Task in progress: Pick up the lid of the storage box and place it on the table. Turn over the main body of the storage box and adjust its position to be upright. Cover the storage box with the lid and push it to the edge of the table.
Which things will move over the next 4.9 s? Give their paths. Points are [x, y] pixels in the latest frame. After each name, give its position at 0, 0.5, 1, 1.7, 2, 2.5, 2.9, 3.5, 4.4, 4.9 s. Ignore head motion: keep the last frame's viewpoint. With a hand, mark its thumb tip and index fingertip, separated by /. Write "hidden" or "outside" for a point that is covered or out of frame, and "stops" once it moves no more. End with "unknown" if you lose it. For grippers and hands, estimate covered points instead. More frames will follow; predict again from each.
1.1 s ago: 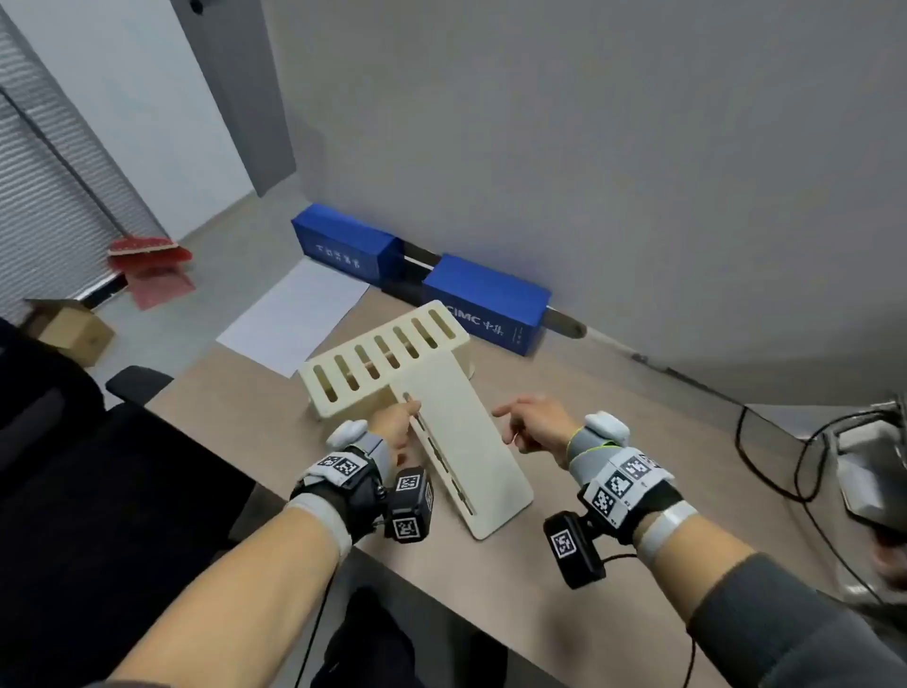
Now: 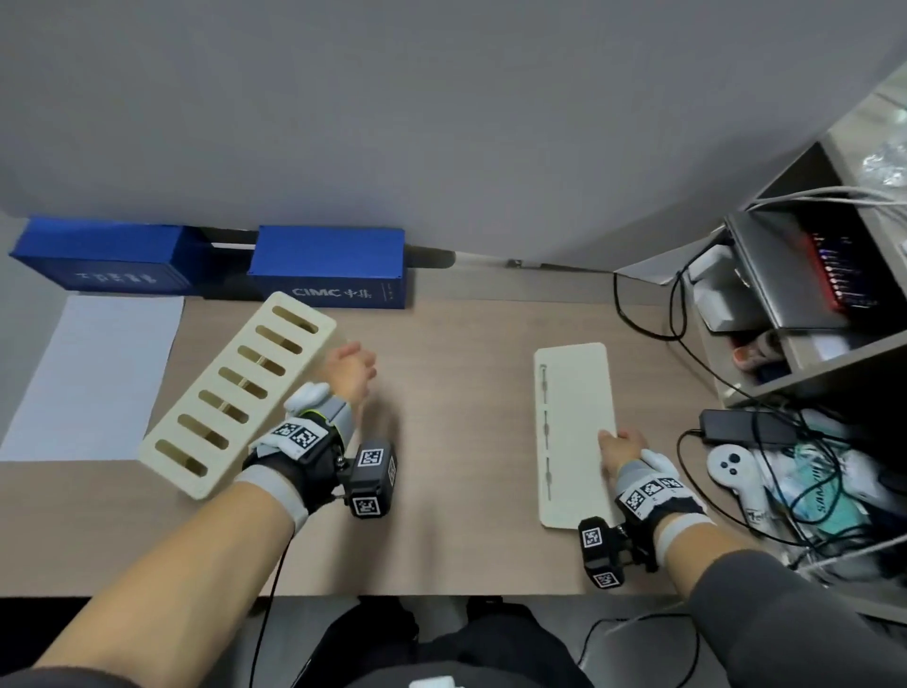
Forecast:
cream flat storage box lid: [575, 433] [575, 432] [575, 432] [575, 432] [575, 432] [575, 432] [575, 432] [575, 432] [615, 444] [592, 407]
cream slotted storage box body: [241, 393] [253, 385] [242, 393] [316, 399] [364, 383] [427, 407] [422, 395] [425, 414] stops
left hand: [369, 358]/[365, 346] [260, 358]/[231, 360] [189, 422]/[198, 435] [225, 387]/[246, 399] [273, 384]/[283, 388] [324, 369]/[343, 384] [334, 415]/[328, 404] [453, 380]/[463, 372] [606, 474]/[601, 483] [544, 364]/[513, 352]
right hand: [602, 437]/[613, 441] [499, 389]/[510, 386] [298, 355]/[333, 322] [385, 323]/[392, 364] [471, 321]/[455, 362] [529, 391]/[522, 399] [516, 409]/[508, 391] [590, 462]/[584, 466] [649, 474]/[643, 479] [671, 427]/[656, 416]

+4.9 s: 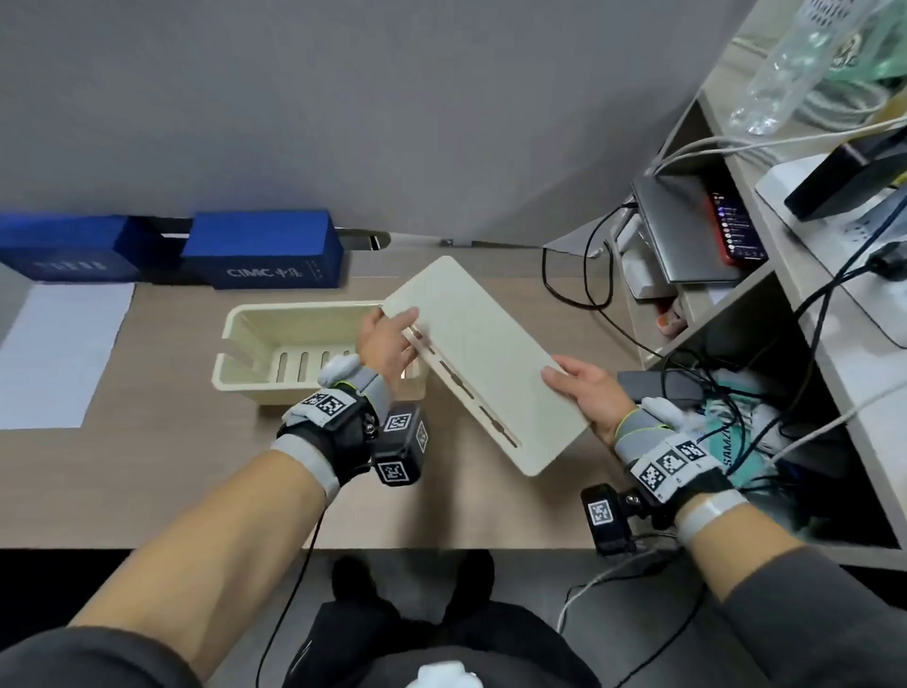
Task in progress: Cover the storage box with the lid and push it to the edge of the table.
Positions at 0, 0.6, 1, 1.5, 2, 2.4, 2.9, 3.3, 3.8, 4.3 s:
cream flat storage box lid: [486, 363] [351, 334] [335, 336] [330, 340] [335, 349] [365, 321] [432, 255] [429, 240] stops
cream slotted storage box body: [315, 352] [315, 352] [315, 352] [315, 352] [315, 352] [345, 356] [425, 288] [426, 275] stops
left hand: [421, 317]/[403, 311] [238, 334]/[244, 336] [232, 328]/[238, 321] [229, 322]/[236, 322] [243, 341]/[236, 349] [274, 340]/[275, 317] [343, 281]/[349, 271] [353, 278]/[347, 259] [350, 269]/[344, 260] [322, 266]/[314, 268]
right hand: [543, 372]/[534, 365] [436, 303]/[424, 301] [411, 339]/[417, 327] [416, 338]/[426, 330] [414, 344]/[425, 346] [445, 352]/[447, 337] [510, 289]/[516, 278] [502, 272]/[510, 257] [499, 270]/[505, 264] [490, 267]/[506, 277]

